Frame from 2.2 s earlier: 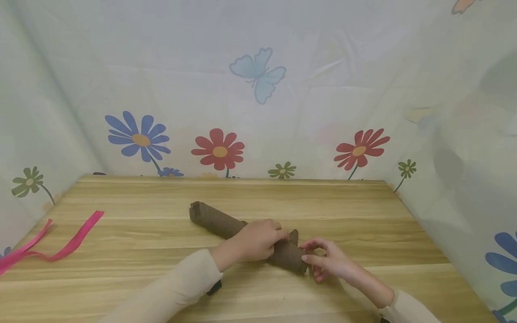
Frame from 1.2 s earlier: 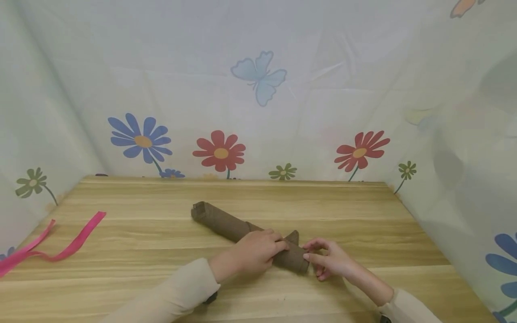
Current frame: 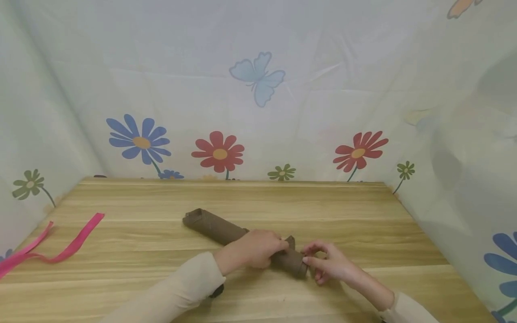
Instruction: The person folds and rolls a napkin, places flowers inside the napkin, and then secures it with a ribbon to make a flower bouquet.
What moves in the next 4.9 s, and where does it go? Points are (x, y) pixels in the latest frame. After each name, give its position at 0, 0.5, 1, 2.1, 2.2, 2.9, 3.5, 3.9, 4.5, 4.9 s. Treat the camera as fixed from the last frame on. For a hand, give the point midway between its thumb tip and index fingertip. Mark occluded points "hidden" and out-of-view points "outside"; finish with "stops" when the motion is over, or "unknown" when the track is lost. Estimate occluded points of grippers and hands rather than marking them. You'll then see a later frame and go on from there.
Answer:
rolled brown napkin: (236, 235) (215, 234) (225, 231) (235, 233) (235, 233) (235, 232) (236, 231) (239, 231) (248, 240) (253, 241)
left hand: (272, 253) (270, 254) (273, 244) (271, 251) (271, 251) (270, 250) (268, 251) (255, 252) (245, 249) (244, 242)
right hand: (297, 253) (294, 258) (293, 252) (294, 249) (294, 248) (294, 247) (294, 248) (293, 252) (286, 270) (279, 277)

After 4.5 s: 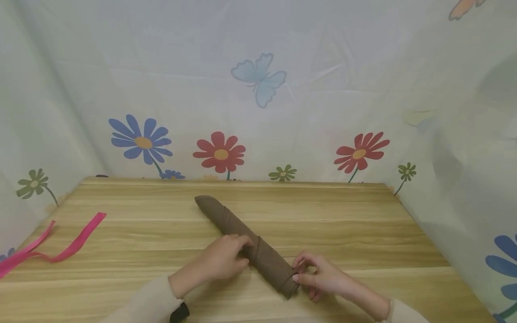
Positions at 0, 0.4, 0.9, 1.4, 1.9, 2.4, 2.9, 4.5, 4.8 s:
pink ribbon: (16, 258) (16, 258) (16, 258) (16, 258) (16, 258) (16, 258) (16, 258) (53, 254) (59, 266)
left hand: (245, 250) (245, 242) (246, 235) (246, 234) (246, 235) (229, 232) (171, 225) (55, 252) (95, 239)
right hand: (287, 270) (280, 277) (266, 287) (256, 288) stops

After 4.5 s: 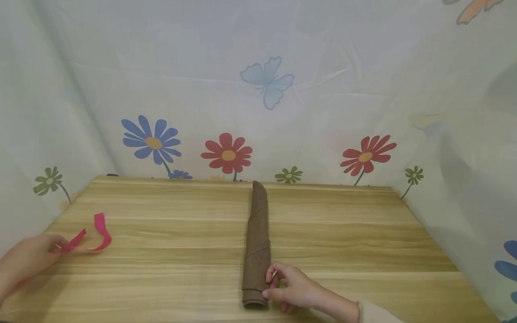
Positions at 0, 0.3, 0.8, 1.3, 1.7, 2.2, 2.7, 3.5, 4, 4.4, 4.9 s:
pink ribbon: (67, 249) (74, 260) (132, 255) (175, 248) (199, 245) (209, 239) (232, 225) (236, 200) (254, 200) (253, 182) (254, 175)
left hand: (68, 248) (107, 235) (169, 224) (217, 224) (245, 229) (254, 226) (238, 226) (208, 208) (217, 195) (212, 188) (218, 176)
right hand: (261, 284) (261, 284) (262, 284) (261, 272) (265, 236) (265, 225) (282, 218) (305, 196) (303, 192) (298, 181) (286, 176)

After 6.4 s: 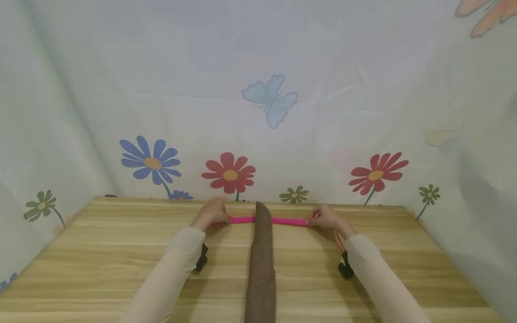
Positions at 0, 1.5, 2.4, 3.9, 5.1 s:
pink ribbon: (252, 219) (247, 259) stops
left hand: (225, 215) (208, 260) (186, 250) (184, 238) (188, 246)
right hand: (303, 221) (323, 260) (346, 251) (304, 214) (208, 215)

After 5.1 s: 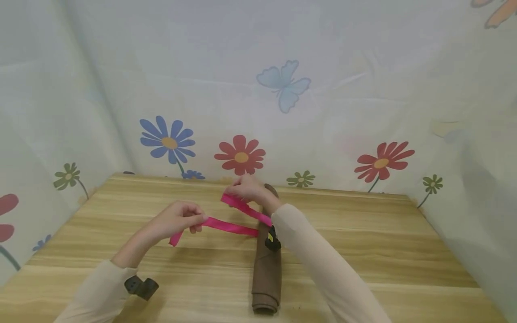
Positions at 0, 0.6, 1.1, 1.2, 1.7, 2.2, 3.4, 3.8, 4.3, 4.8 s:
pink ribbon: (254, 232) (257, 227) (260, 226) (260, 226) (266, 223) (273, 223) (267, 224) (267, 226) (267, 226) (266, 220)
left hand: (203, 219) (204, 213) (231, 193) (239, 188) (282, 184) (306, 199) (251, 216) (246, 222) (243, 219) (247, 217)
right hand: (221, 194) (241, 198) (280, 204) (288, 207) (317, 224) (328, 229) (289, 221) (294, 233) (299, 230) (283, 212)

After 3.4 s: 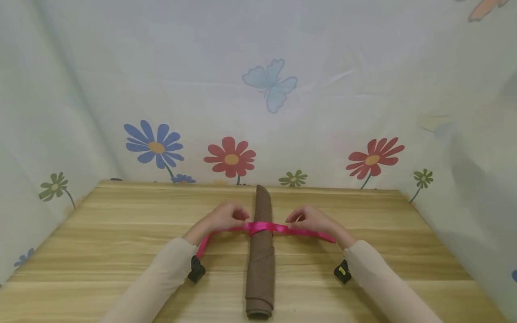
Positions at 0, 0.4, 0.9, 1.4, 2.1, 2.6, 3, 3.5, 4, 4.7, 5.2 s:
right hand: (283, 223) (288, 235) (293, 231) (276, 213) (260, 194) (256, 187) (252, 185) (250, 186) (252, 187) (256, 190) (256, 189)

